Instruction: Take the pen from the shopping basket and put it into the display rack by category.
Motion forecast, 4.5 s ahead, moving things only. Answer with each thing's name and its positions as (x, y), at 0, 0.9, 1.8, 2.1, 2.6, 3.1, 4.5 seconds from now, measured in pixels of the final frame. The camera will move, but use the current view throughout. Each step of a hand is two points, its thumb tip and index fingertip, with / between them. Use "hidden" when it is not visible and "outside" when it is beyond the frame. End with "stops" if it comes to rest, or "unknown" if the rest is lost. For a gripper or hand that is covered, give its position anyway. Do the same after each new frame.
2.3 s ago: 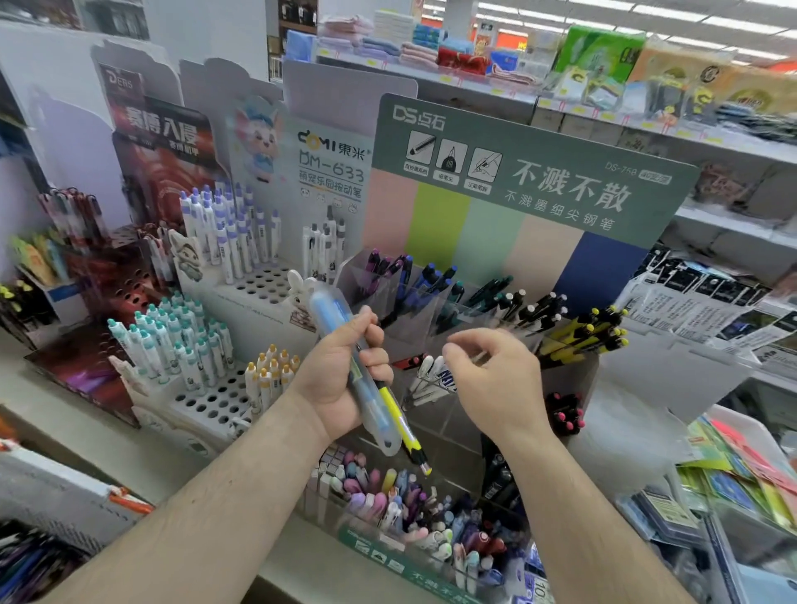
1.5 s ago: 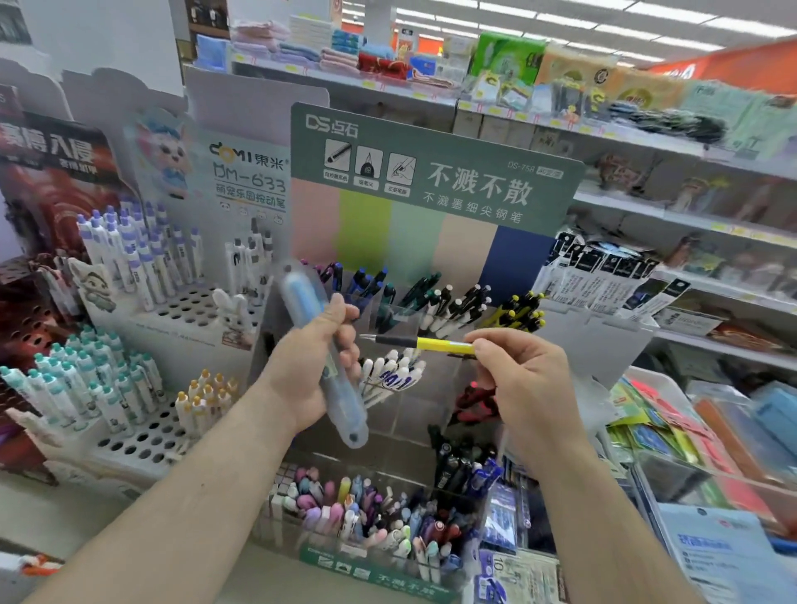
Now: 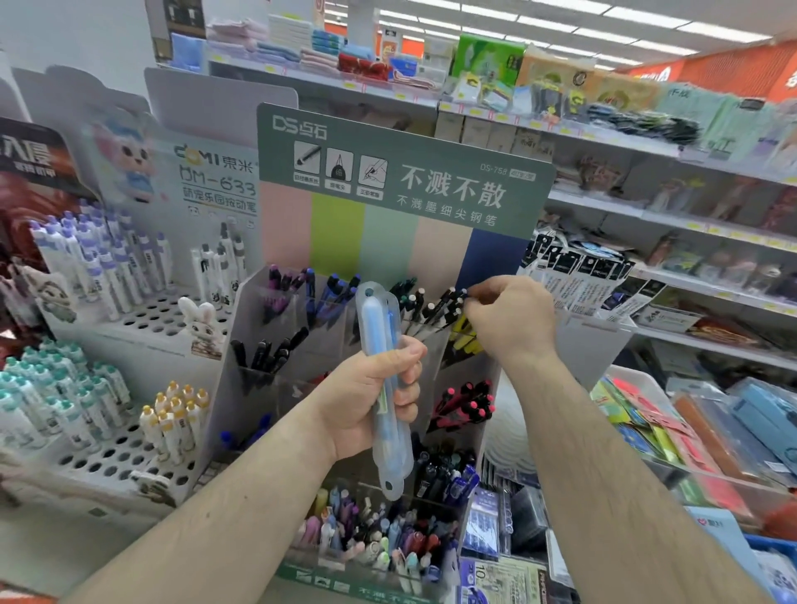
blue pen in translucent case: (387, 392) (367, 401) (365, 426) (383, 414) (414, 387) (413, 408) hidden
blue pen in translucent case: (385, 380) hidden hidden (317, 374) (336, 413) (323, 408) (344, 469)
blue pen in translucent case: (384, 392) (339, 435) (326, 434) (301, 417) (303, 456) (297, 457) (320, 484)
left hand: (426, 353)/(417, 354) (386, 393)/(406, 384) (375, 390)/(377, 385) (338, 365)/(345, 376) (360, 446)/(355, 440) (338, 420)/(344, 417) (364, 439)/(380, 454)
right hand: (467, 298)/(458, 291) (397, 341)/(388, 353) (400, 352)/(387, 363) (427, 341)/(412, 351) (472, 339)/(456, 339) (448, 365)/(434, 377) (374, 370)/(382, 409)

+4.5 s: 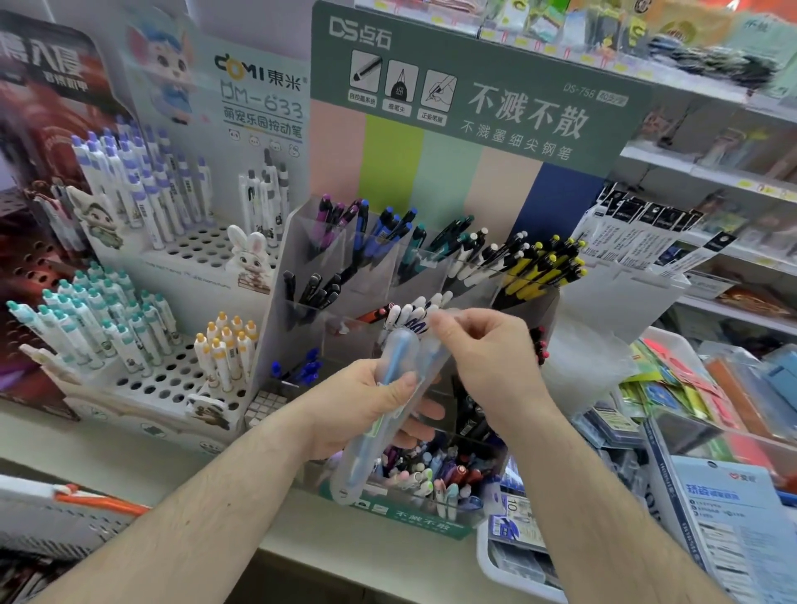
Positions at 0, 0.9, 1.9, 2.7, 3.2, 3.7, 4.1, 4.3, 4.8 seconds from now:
blue pen in translucent case: (402, 401) (467, 355) (408, 398) (415, 398) (415, 398) (415, 398) (424, 401) (422, 388) (423, 391)
blue pen in translucent case: (376, 415) (362, 408) (353, 392) (383, 326) (401, 322) (510, 329) (444, 385) (441, 381) (438, 382)
left hand: (420, 375)/(434, 391) (411, 410)/(404, 399) (389, 362)/(396, 373) (383, 317)/(394, 312) (341, 309)/(359, 308) (384, 372)/(385, 356) (420, 405)/(428, 379) (427, 379)/(418, 359) (430, 384)/(413, 380)
right hand: (433, 307)/(438, 347) (519, 305)/(526, 293) (415, 363)/(423, 365) (439, 336)/(430, 345) (471, 322)/(465, 322) (560, 275)/(561, 290) (452, 339)/(446, 353) (447, 344)/(450, 352) (436, 344)/(459, 352)

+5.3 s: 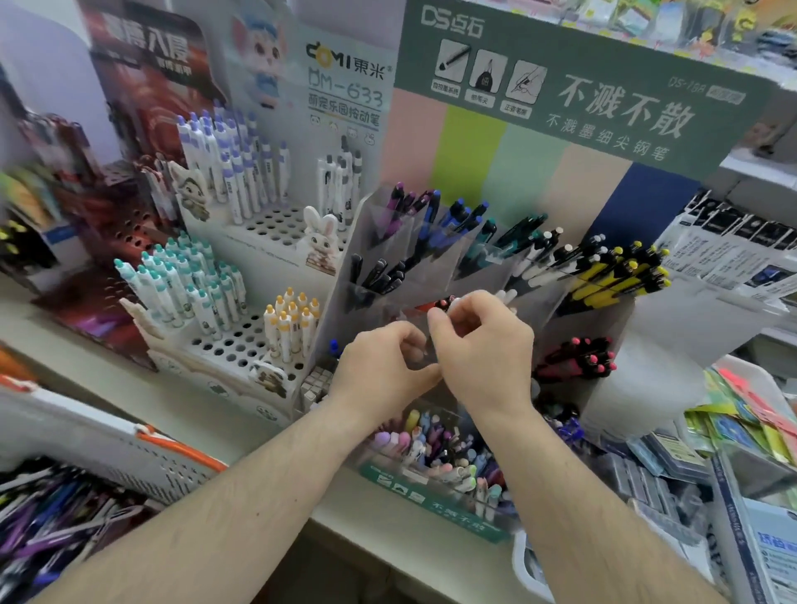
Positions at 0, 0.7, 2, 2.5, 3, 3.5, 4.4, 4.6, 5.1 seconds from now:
bunch of assorted pens: hidden hidden (64, 603) (73, 603) outside outside outside outside outside
left hand: (442, 365)/(425, 345) (124, 483)/(107, 482) outside/(72, 594) outside outside outside outside outside outside/(21, 494)
right hand: (437, 306)/(446, 327) (110, 448)/(133, 458) (106, 482)/(132, 437) (99, 479)/(128, 435) (96, 488)/(123, 443) outside/(3, 589) (25, 573)/(39, 570) (11, 526)/(9, 522) outside

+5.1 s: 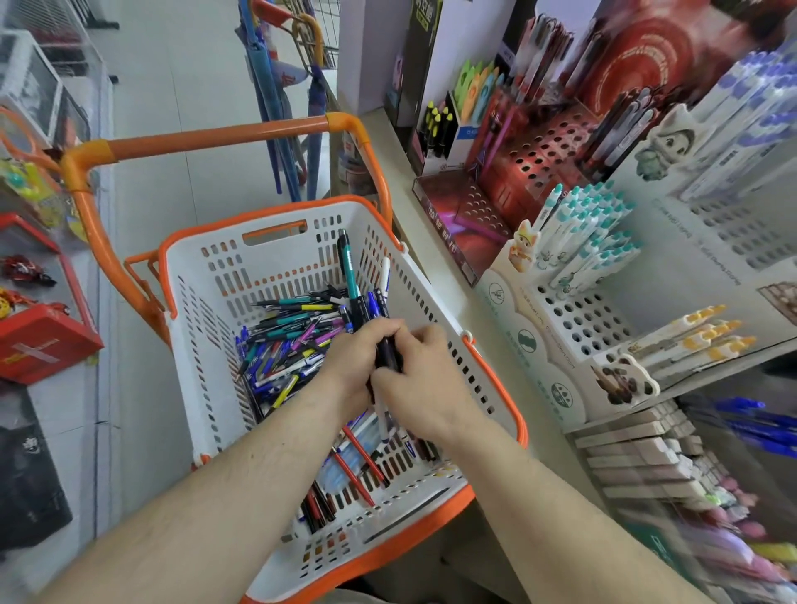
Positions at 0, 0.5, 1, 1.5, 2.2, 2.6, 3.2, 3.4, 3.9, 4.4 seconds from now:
bunch of assorted pens: (371, 330) (389, 379) (366, 348) (310, 303) (422, 350) (558, 357) outside outside outside outside
white pen with blue clip: hidden hidden (364, 442) (383, 365) (528, 347) (651, 362) outside outside outside hidden
clear pen with blue grip: hidden hidden hidden hidden (422, 362) (562, 368) outside outside outside outside
left hand: (402, 327)/(406, 334) (422, 384)/(420, 374) (389, 329)/(387, 332) (316, 271)/(321, 278) (464, 334)/(460, 342) (615, 343)/(590, 334) outside outside outside outside
right hand: (377, 365)/(382, 336) (399, 264)/(383, 276) (413, 264)/(398, 272) (407, 374)/(401, 406) (505, 340)/(501, 342) (743, 385)/(742, 383) outside unknown

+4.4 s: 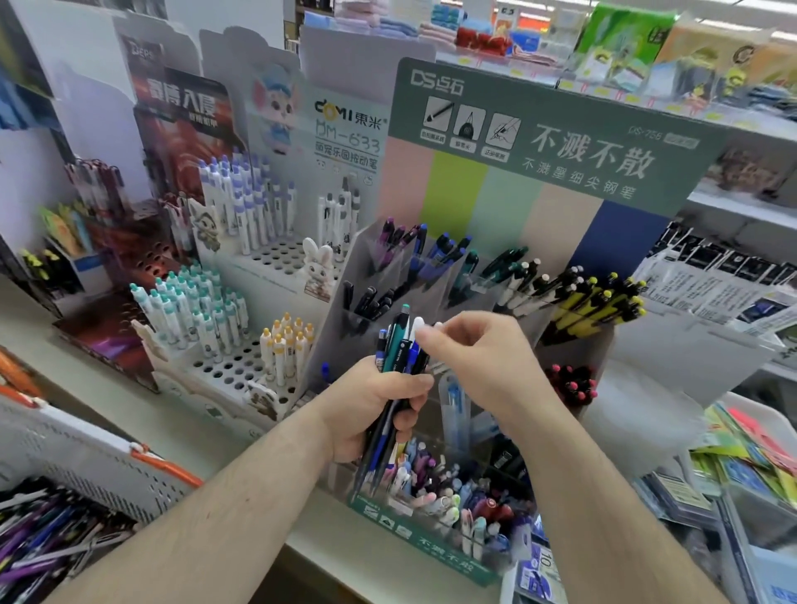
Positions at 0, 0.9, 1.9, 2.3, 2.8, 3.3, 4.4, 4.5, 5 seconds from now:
bunch of assorted pens: (390, 392) (347, 370) (295, 372) (332, 388) (315, 373) (289, 395) (294, 422) (305, 423) (362, 392)
slim black pen: (401, 392) (443, 335) (360, 309) hidden hidden hidden hidden hidden hidden
clear pen with blue grip: (392, 411) (356, 386) (304, 383) (340, 397) (400, 368) (373, 345) hidden hidden hidden
white pen with blue clip: hidden (359, 369) (303, 363) (343, 383) (323, 368) (298, 391) (299, 421) (308, 419) (469, 358)
slim black pen: hidden hidden hidden hidden hidden hidden (286, 450) (297, 451) (367, 427)
left hand: (433, 387)/(420, 391) (376, 333)/(366, 334) (335, 348)/(325, 342) (374, 365)/(377, 367) (337, 333)/(353, 346) (303, 346)/(311, 355) (335, 403)/(335, 398) (351, 402)/(349, 407) (396, 360)/(403, 372)
right hand: (413, 325)/(423, 347) (519, 322)/(512, 323) (376, 264)/(378, 300) (343, 332)/(357, 338) (448, 332)/(449, 339) (433, 342)/(436, 332) (326, 332)/(322, 334) (320, 349)/(317, 349) (535, 321)/(532, 322)

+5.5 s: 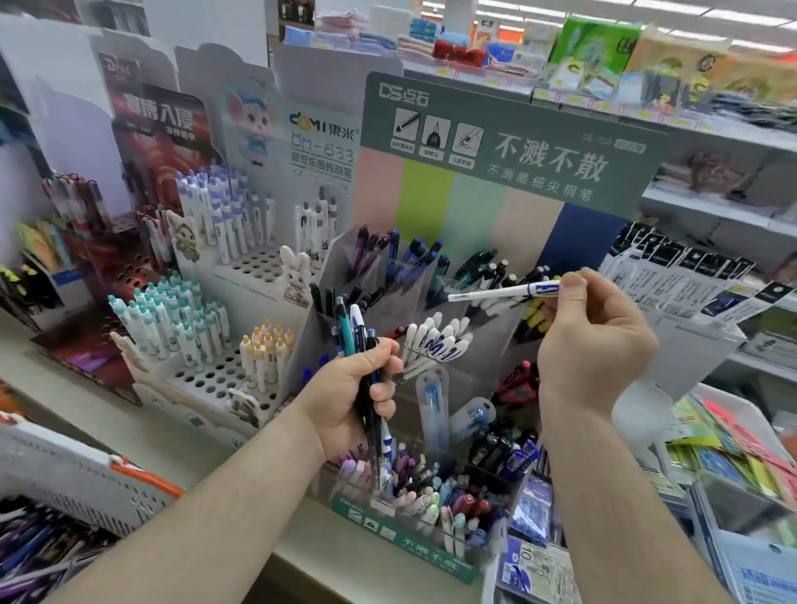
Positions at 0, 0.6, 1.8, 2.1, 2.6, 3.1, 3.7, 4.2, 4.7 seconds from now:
bunch of assorted pens: (366, 384) (351, 391) (343, 364) (353, 320) (337, 309) (343, 332) (329, 365) (304, 363) (279, 379)
white pen with blue clip: (506, 293) (434, 342) hidden hidden hidden hidden hidden hidden hidden
blue and black pen: hidden (364, 390) (432, 333) (458, 258) (414, 252) hidden hidden hidden hidden
slim black pen: (372, 417) (353, 429) (350, 393) (362, 351) (347, 337) (351, 362) (416, 317) (386, 305) (347, 301)
left hand: (396, 350)/(399, 352) (391, 366)/(392, 368) (373, 325)/(381, 341) (377, 264)/(382, 281) (363, 276)/(373, 283) (378, 307)/(384, 311) (356, 337)/(371, 348) (289, 311)/(328, 318) (304, 345)/(323, 347)
right hand: (574, 274)/(576, 270) (456, 295)/(444, 307) (496, 318)/(493, 314) (531, 247)/(530, 246) (430, 206)/(428, 205) (400, 221)/(403, 230) (450, 272)/(444, 284) (452, 290)/(453, 283) (358, 269)/(352, 269)

